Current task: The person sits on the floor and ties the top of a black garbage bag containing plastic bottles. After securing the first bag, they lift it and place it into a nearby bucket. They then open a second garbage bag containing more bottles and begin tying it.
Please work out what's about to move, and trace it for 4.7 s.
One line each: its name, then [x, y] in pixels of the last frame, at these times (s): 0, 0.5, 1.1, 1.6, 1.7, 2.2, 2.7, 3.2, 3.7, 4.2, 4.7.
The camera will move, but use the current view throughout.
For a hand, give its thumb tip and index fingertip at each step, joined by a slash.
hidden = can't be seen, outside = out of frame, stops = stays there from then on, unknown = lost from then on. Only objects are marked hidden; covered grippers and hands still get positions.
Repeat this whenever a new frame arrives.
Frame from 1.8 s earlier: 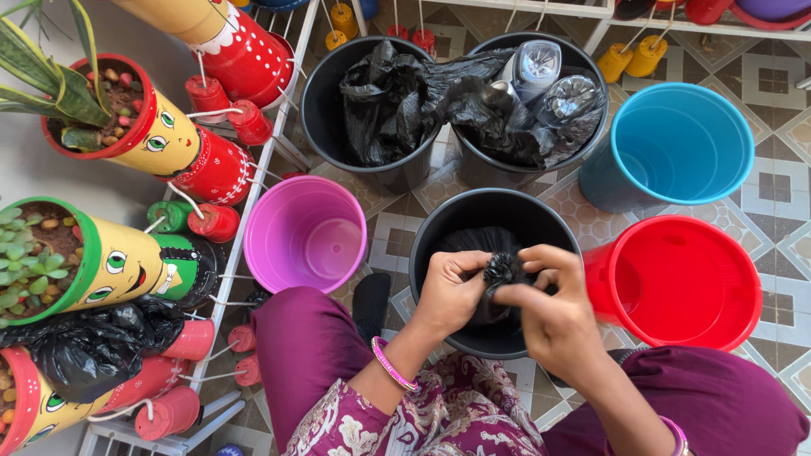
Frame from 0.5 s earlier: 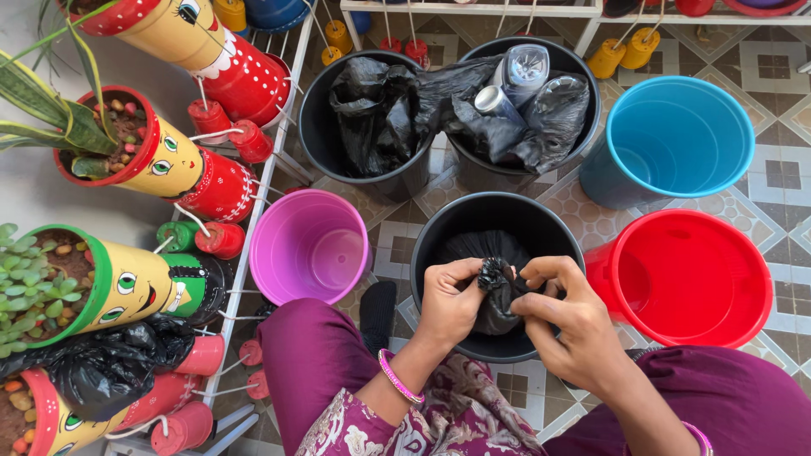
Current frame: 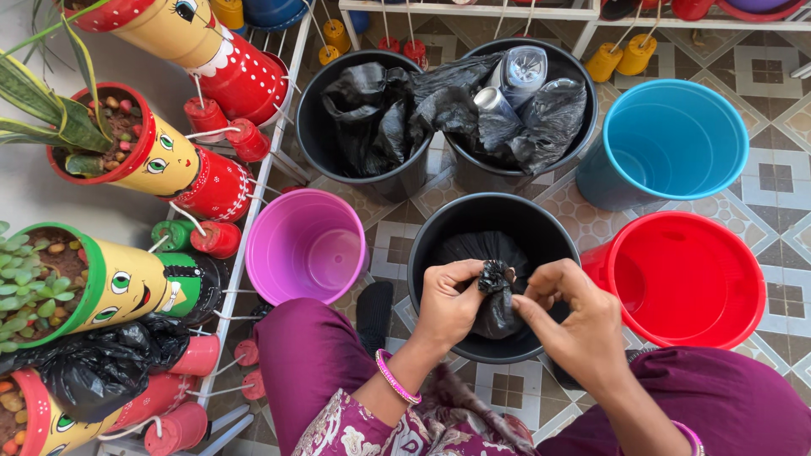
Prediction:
left hand: [493, 278]/[506, 273] [493, 280]/[506, 273] [507, 288]/[514, 288] [499, 280]/[508, 276] [501, 283]/[509, 278] [506, 286]/[514, 284] [505, 280]/[512, 277] [504, 280]/[512, 278] [507, 285]/[515, 279] [507, 279]/[515, 277] [504, 277]/[511, 272]
right hand: [517, 301]/[534, 288] [531, 297]/[540, 269] [520, 286]/[524, 279] [527, 288]/[528, 279] [526, 289]/[528, 280] [527, 272]/[523, 269] [523, 285]/[526, 278] [524, 276]/[523, 268] [525, 285]/[527, 276] [532, 273]/[530, 270] [528, 279]/[534, 275]

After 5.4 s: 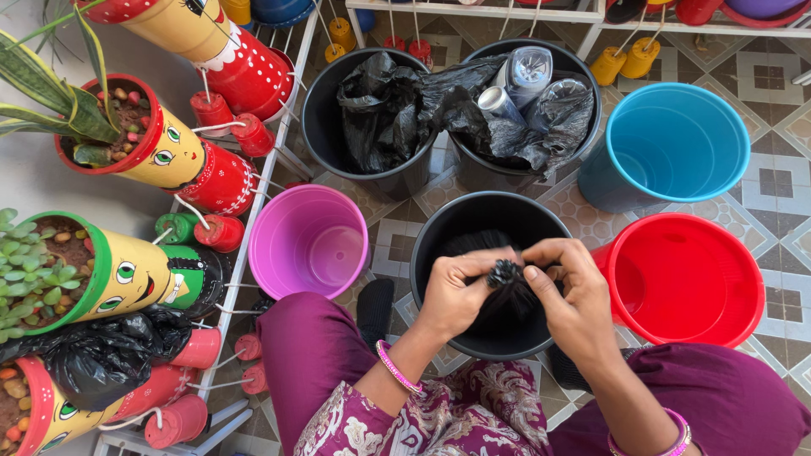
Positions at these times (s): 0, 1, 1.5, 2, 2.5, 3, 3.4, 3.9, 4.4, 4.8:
filled black garbage bag with gathered top: [494, 281] [493, 279] [497, 279] [488, 256] [483, 261] [478, 262] [477, 260] [484, 274] [540, 350] outside
left hand: [503, 276]/[512, 263] [461, 236]/[465, 212] [511, 332]/[477, 242] [514, 302]/[475, 248] [492, 277]/[476, 249] [486, 268]/[465, 239] [485, 266]/[463, 240] [496, 305]/[473, 231] [525, 310]/[530, 301] [533, 428]/[559, 394]
right hand: [528, 271]/[530, 257] [543, 256]/[520, 260] [519, 267]/[514, 247] [488, 268]/[489, 251] [473, 259]/[475, 254] [464, 252]/[471, 250] [464, 252]/[471, 251] [480, 232]/[470, 249] outside/[502, 449] outside

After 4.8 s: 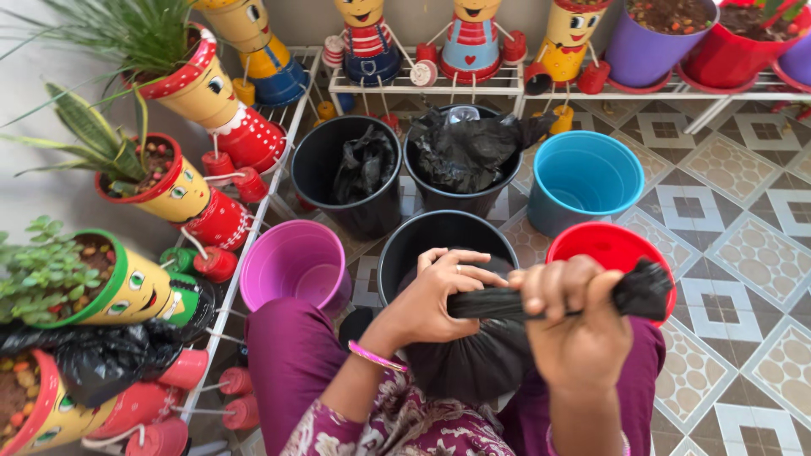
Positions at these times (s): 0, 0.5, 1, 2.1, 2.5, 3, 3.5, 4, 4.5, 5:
filled black garbage bag with gathered top: [469, 332] [462, 322] [410, 310] [505, 336] [436, 293] [459, 337] [464, 338] [460, 303] [470, 325] [469, 307]
left hand: [475, 328]/[490, 299] [466, 320]/[462, 298] [416, 273]/[417, 259] [446, 254]/[462, 246] [437, 276]/[451, 268] [451, 288]/[467, 273] [457, 297]/[468, 287] [465, 306]/[490, 290] stops
right hand: [625, 274]/[578, 313] [614, 234]/[598, 271] [540, 256]/[528, 281] [476, 285]/[463, 279] [508, 277]/[498, 266] [518, 275]/[504, 266] [486, 313]/[464, 288] [512, 296]/[518, 286] [491, 313]/[504, 268] [506, 302]/[515, 295]

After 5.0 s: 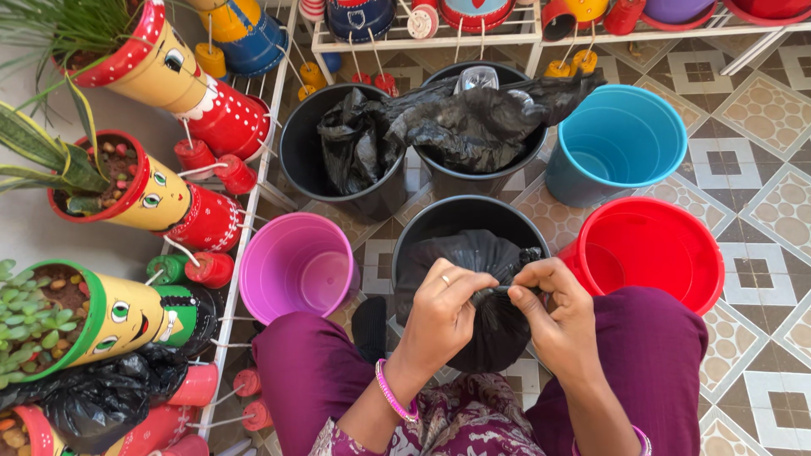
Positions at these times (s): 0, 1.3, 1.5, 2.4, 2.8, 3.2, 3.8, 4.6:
filled black garbage bag with gathered top: [471, 301] [469, 310] [473, 306] [469, 313] [476, 315] [475, 297] [477, 294] [495, 299]
left hand: [467, 296]/[489, 280] [484, 287]/[484, 281] [479, 286]/[477, 280] [486, 323]/[484, 310] [479, 299]/[481, 294] [477, 297]/[475, 293] [488, 300]/[492, 282] [463, 267]/[476, 257]
right hand: [510, 291]/[520, 282] [488, 304]/[491, 291] [486, 300]/[489, 287] [497, 316]/[497, 306] [493, 300]/[498, 293] [486, 301]/[490, 290] [500, 296]/[503, 289] [558, 264]/[518, 263]

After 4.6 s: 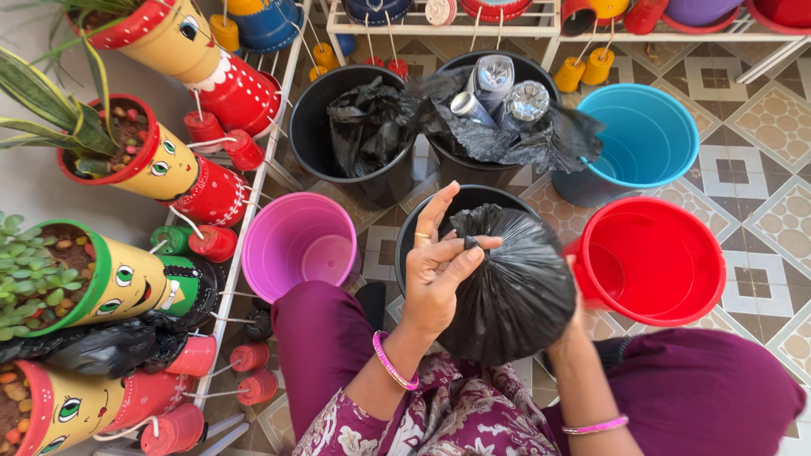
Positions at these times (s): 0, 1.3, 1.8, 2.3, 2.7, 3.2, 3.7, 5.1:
filled black garbage bag with gathered top: [504, 286] [545, 234] [541, 208] [526, 225] [540, 237] outside hidden hidden
left hand: [479, 251]/[493, 242] [442, 213]/[451, 196] [474, 191]/[472, 177] [471, 201]/[471, 194] [485, 197]/[476, 188] outside unknown
right hand: [569, 256]/[528, 252] [653, 258]/[593, 223] [611, 247]/[579, 223] [574, 282]/[558, 261] [607, 303]/[576, 283] outside unknown

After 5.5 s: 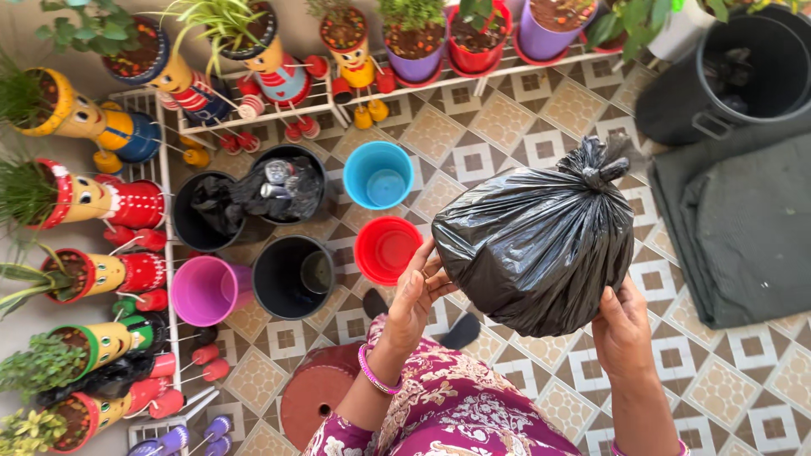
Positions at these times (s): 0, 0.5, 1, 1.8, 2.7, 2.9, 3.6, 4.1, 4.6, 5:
filled black garbage bag with gathered top: [535, 248] [599, 250] [654, 207] [768, 186] outside outside outside outside outside outside
left hand: [414, 271]/[437, 236] [482, 258]/[497, 225] [534, 197]/[547, 174] [674, 168]/[664, 153] [769, 123]/[742, 117] [766, 103]/[740, 102] [780, 76]/[755, 75] outside outside outside
right hand: [608, 288]/[590, 263] [671, 298]/[647, 272] [717, 271]/[689, 247] outside/[785, 223] outside outside outside outside outside outside

